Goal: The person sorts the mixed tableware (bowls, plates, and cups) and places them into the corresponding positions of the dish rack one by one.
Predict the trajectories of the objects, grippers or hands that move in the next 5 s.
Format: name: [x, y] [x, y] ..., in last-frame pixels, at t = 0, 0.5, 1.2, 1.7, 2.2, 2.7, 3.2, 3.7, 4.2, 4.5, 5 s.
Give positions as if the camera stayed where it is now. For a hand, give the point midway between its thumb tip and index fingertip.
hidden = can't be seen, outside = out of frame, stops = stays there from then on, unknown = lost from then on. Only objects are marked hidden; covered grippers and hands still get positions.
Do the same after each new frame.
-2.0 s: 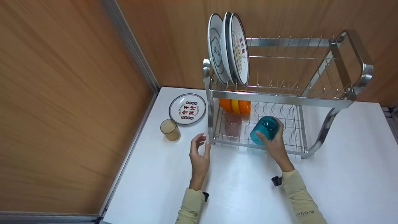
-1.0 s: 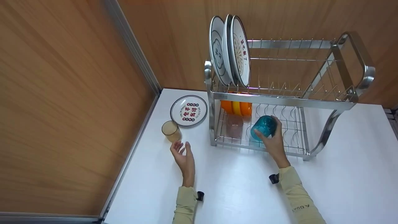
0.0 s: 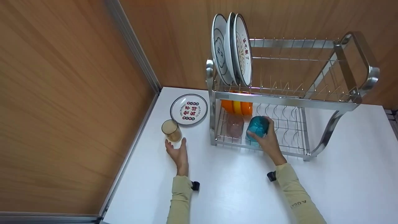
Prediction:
amber translucent cup: [172, 131] [172, 131] [170, 129] [170, 131] [169, 135] [174, 138] [187, 142] [200, 145] [218, 150] [227, 153] [240, 157]
left hand: [172, 139] [171, 136] [167, 130] [169, 130] [169, 133] [175, 138] [187, 140] [200, 143] [217, 148] [227, 150] [238, 154]
right hand: [254, 124] [253, 124] [251, 125] [252, 124] [255, 125] [258, 128] [259, 132] [257, 136] [253, 140] [249, 141] [243, 144]

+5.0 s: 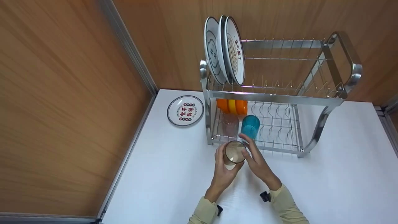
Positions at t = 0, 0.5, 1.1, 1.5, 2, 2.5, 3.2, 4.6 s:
amber translucent cup: [234, 154] [240, 155] [243, 154] [243, 154] [247, 156] [251, 158] [252, 156] [275, 138]
left hand: [233, 152] [238, 154] [236, 154] [237, 153] [237, 152] [246, 153] [253, 153] [186, 129]
right hand: [238, 142] [234, 151] [237, 153] [244, 150] [248, 156] [247, 156] [248, 155] [272, 138]

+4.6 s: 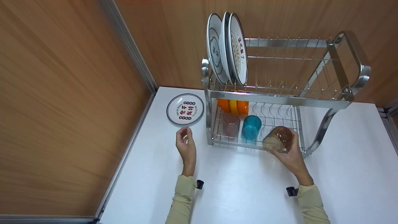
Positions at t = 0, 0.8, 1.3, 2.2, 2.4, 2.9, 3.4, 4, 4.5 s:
amber translucent cup: [277, 139] [285, 132] [282, 131] [278, 131] stops
left hand: [186, 129] [168, 127] [161, 127] [160, 126] [161, 125] [162, 122] [165, 117] [166, 118] [162, 117]
right hand: [274, 139] [283, 131] [280, 129] [276, 129] [276, 129] [276, 128] [280, 127] stops

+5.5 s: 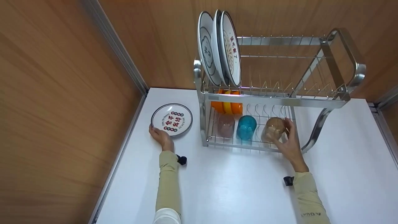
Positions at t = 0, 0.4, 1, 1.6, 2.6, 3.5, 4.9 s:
white plate with large red Chinese characters: [172, 120] [170, 125] [167, 133] [171, 145] [194, 156] [220, 166] [236, 167]
left hand: [149, 126] [146, 132] [142, 141] [142, 149] [163, 152] [188, 153] [207, 152]
right hand: [275, 127] [281, 133] [280, 145] [275, 157] [263, 170] [250, 173] [242, 173]

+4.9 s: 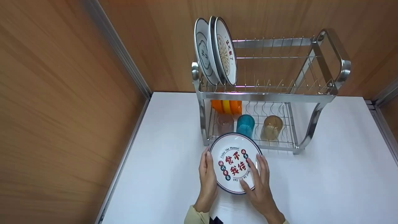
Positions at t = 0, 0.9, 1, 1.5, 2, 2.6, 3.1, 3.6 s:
white plate with large red Chinese characters: [235, 163] [244, 162] [245, 162] [248, 157] [253, 152] [260, 148] [265, 145] [273, 135]
left hand: [207, 149] [224, 146] [228, 146] [231, 141] [219, 132] [201, 123] [203, 119] [205, 118]
right hand: [241, 169] [240, 174] [240, 174] [244, 169] [251, 166] [262, 163] [268, 159] [276, 152]

